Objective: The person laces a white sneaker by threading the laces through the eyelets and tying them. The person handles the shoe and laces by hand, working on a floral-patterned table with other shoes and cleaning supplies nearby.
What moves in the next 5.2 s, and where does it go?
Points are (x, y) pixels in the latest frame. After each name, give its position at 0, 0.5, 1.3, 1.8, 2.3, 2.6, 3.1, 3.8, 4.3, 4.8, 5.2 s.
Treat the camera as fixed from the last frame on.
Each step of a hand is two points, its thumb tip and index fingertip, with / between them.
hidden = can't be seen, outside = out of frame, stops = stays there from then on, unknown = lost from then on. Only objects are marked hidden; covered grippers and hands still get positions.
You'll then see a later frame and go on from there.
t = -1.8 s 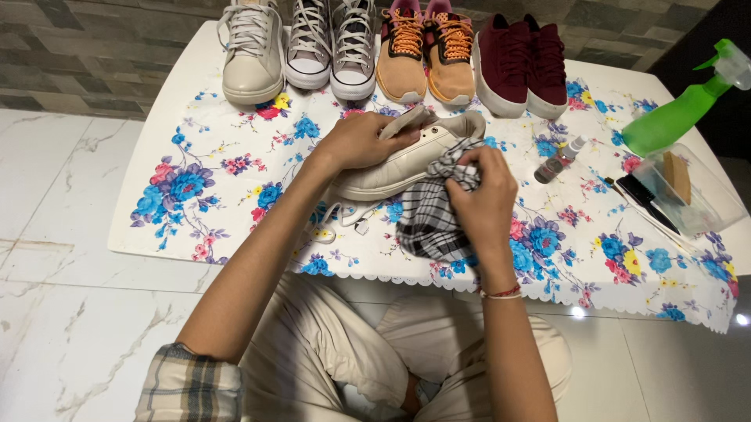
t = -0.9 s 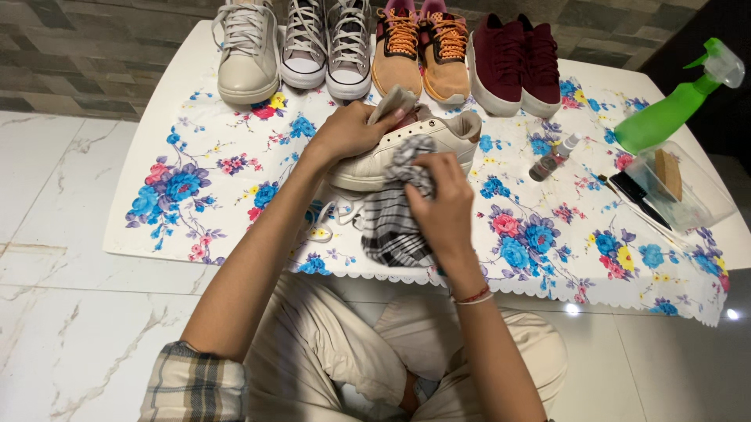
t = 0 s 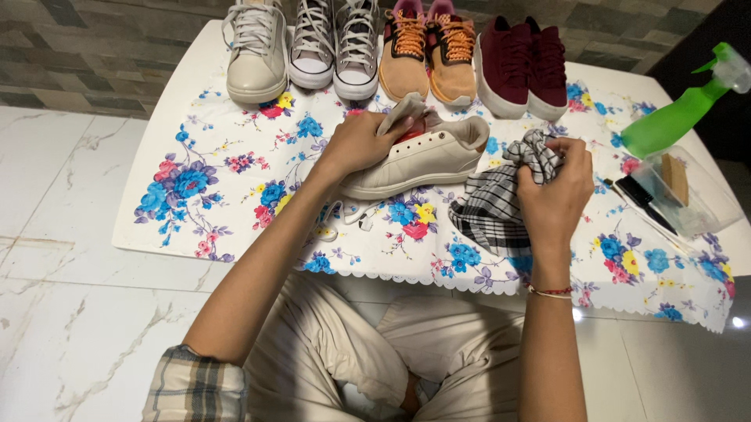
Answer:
white leather sneaker: (413, 158) (402, 151) (402, 153) (402, 154) (404, 157) (397, 161) (397, 164) (404, 176) (402, 185) stops
black and white checkered cloth: (502, 197) (526, 208) (516, 201) (536, 198) (530, 194) (555, 212) stops
left hand: (415, 123)/(399, 143) (390, 106)/(376, 136) (387, 115)/(378, 139) (385, 116)/(379, 142) (402, 130)/(389, 143) (406, 161)/(382, 136) (409, 135)/(436, 125) (403, 131)/(395, 129) (398, 144)/(388, 139) (408, 144)/(403, 137) (393, 147)/(407, 133)
right hand: (529, 170)/(550, 147) (550, 168)/(556, 142) (500, 208)/(527, 170) (549, 205)/(547, 172) (510, 187)/(523, 161) (432, 153)/(439, 133) (427, 156)/(432, 150) (447, 151)/(446, 149) (436, 155)/(429, 147) (418, 154)/(417, 142) (409, 155)/(414, 144)

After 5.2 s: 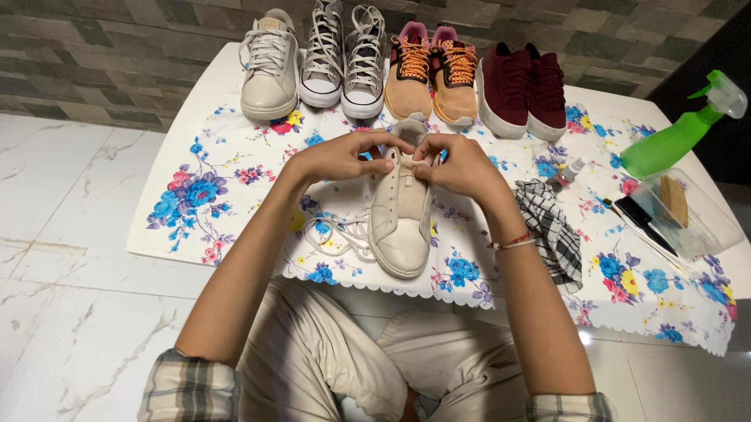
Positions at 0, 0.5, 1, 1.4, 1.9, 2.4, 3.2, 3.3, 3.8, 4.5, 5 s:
white leather sneaker: (401, 202) (402, 202) (404, 202) (403, 202) (401, 203) (413, 197) (418, 194) (417, 194) (418, 193) (405, 188) (407, 190)
white shoelace: (339, 237) (339, 237) (339, 237) (339, 237) (339, 237) (339, 237) (339, 237) (339, 237) (358, 227) (336, 198) (333, 203)
left hand: (397, 164)/(411, 152) (397, 164)/(406, 155) (401, 163)/(417, 152) (402, 167)/(415, 149) (401, 166)/(412, 153) (414, 157)/(424, 147) (375, 231)/(380, 205) (369, 256)/(373, 216) (368, 232)/(369, 228) (347, 191)/(351, 190) (338, 194)/(345, 193)
right hand: (413, 172)/(418, 162) (448, 161)/(427, 152) (433, 173)/(421, 162) (431, 176)/(412, 165) (430, 178)/(420, 157) (443, 169)/(430, 150) (449, 167)/(436, 148) (450, 169)/(438, 151) (494, 150)/(469, 134) (436, 173)/(439, 141) (447, 145)/(439, 166)

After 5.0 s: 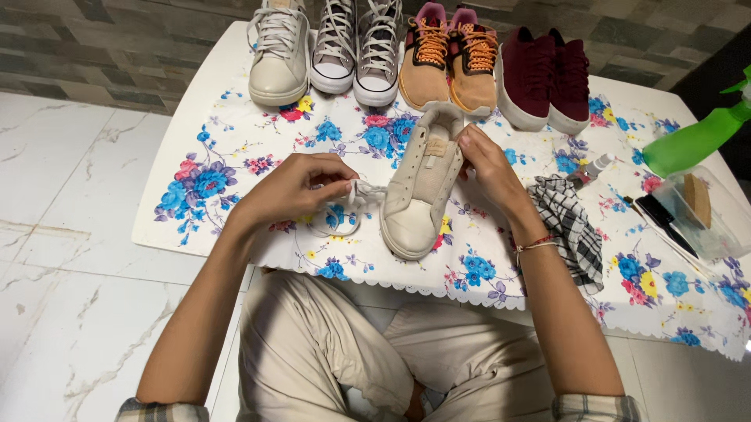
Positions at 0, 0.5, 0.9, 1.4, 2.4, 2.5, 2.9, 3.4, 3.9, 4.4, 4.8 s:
white leather sneaker: (422, 182) (449, 185) (451, 191) stops
white shoelace: (356, 200) (364, 144) (388, 65) (369, 160) (401, 197) (399, 201) (408, 193) (402, 191) (421, 181) (426, 162) (429, 166)
left hand: (352, 186)/(359, 185) (357, 137)/(367, 132) (384, 34)/(395, 33) (370, 134)/(377, 131) (407, 163)/(407, 154) (413, 161)/(413, 150) (403, 125)/(395, 149) (316, 74)/(327, 100) (231, 58)/(250, 75) (275, 71)/(286, 80) (361, 147)/(378, 143)
right hand: (466, 135)/(455, 157) (494, 132)/(481, 152) (489, 139)/(481, 161) (489, 142)/(478, 159) (416, 170)/(415, 143) (410, 173)/(412, 158) (439, 140)/(442, 148) (479, 132)/(481, 141) (586, 123)/(586, 135) (598, 112)/(602, 84) (500, 179)/(496, 165)

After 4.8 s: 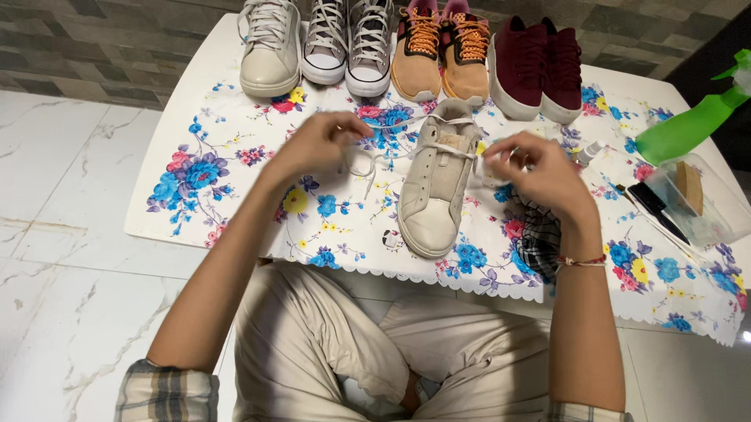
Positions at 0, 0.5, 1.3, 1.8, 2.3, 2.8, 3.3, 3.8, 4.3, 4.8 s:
white shoelace: (411, 147) (434, 140) (430, 160) (430, 166) (404, 175) (383, 177) (469, 153) (483, 164) (481, 175) (474, 190)
left hand: (351, 137)/(368, 133) (381, 152)/(379, 157) (371, 173)/(377, 182) (372, 179)/(382, 187) (372, 174)/(385, 165) (358, 159)/(369, 162) (347, 150)/(353, 159) (370, 133)/(394, 113) (395, 155)/(397, 146) (408, 157)/(406, 146)
right hand: (489, 166)/(485, 152) (528, 138)/(522, 133) (498, 128)/(498, 120) (508, 144)/(498, 121) (437, 188)/(436, 188) (378, 217)/(376, 213) (569, 169)/(567, 167) (522, 145)/(519, 145) (476, 141)/(470, 168) (447, 135)/(457, 164)

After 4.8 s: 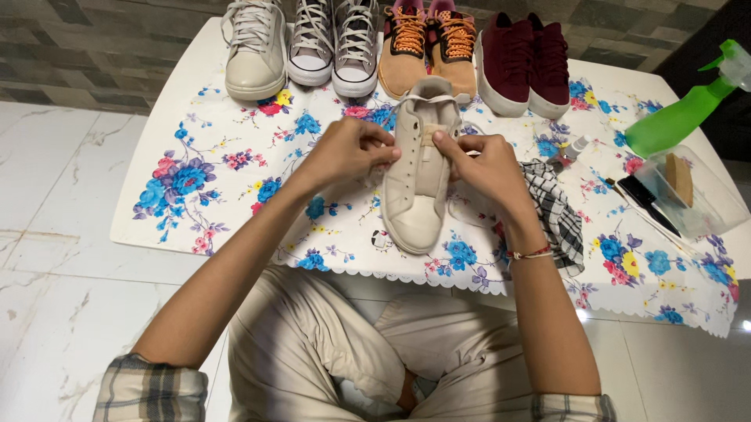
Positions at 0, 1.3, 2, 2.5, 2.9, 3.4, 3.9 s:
white leather sneaker: (421, 168) (404, 174) stops
white shoelace: (461, 188) (443, 172) (447, 173) (360, 152) (361, 153) (361, 155) (368, 166)
left hand: (394, 157)/(393, 146) (360, 167)/(363, 173) (375, 193)/(376, 192) (374, 193)/(377, 193) (381, 193)/(382, 193) (386, 193)/(386, 192) (383, 165)/(384, 180)
right hand: (432, 134)/(443, 163) (450, 160)/(447, 151) (454, 170)/(445, 168) (410, 204)/(405, 190) (407, 200)/(402, 191) (399, 198)/(400, 187) (407, 194)/(407, 194)

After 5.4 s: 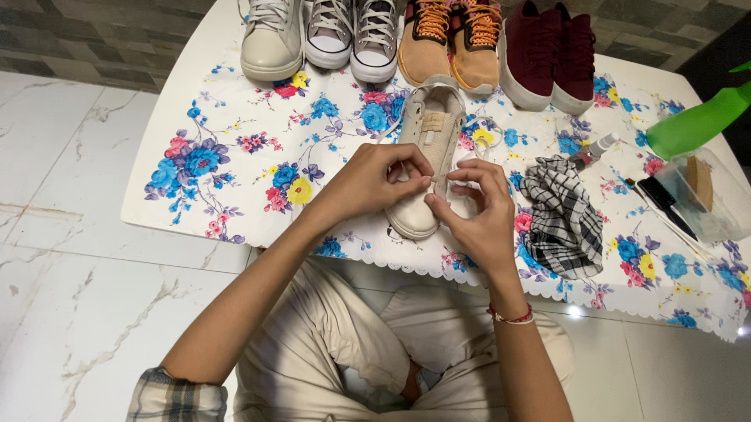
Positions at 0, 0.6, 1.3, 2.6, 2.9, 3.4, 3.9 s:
white shoelace: (452, 170) (461, 170) (467, 168) (469, 177) (473, 182) (473, 179) (475, 171)
left hand: (426, 184)/(427, 176) (429, 187)/(427, 183) (441, 194)/(432, 184) (419, 155)/(414, 116) (417, 156)/(407, 119) (423, 145)/(402, 138) (453, 110)/(445, 97)
right hand: (428, 197)/(451, 176) (450, 196)/(448, 192) (453, 195)/(451, 193) (490, 195)/(487, 190) (546, 189)/(544, 186) (573, 174)/(569, 166) (507, 188)/(504, 190)

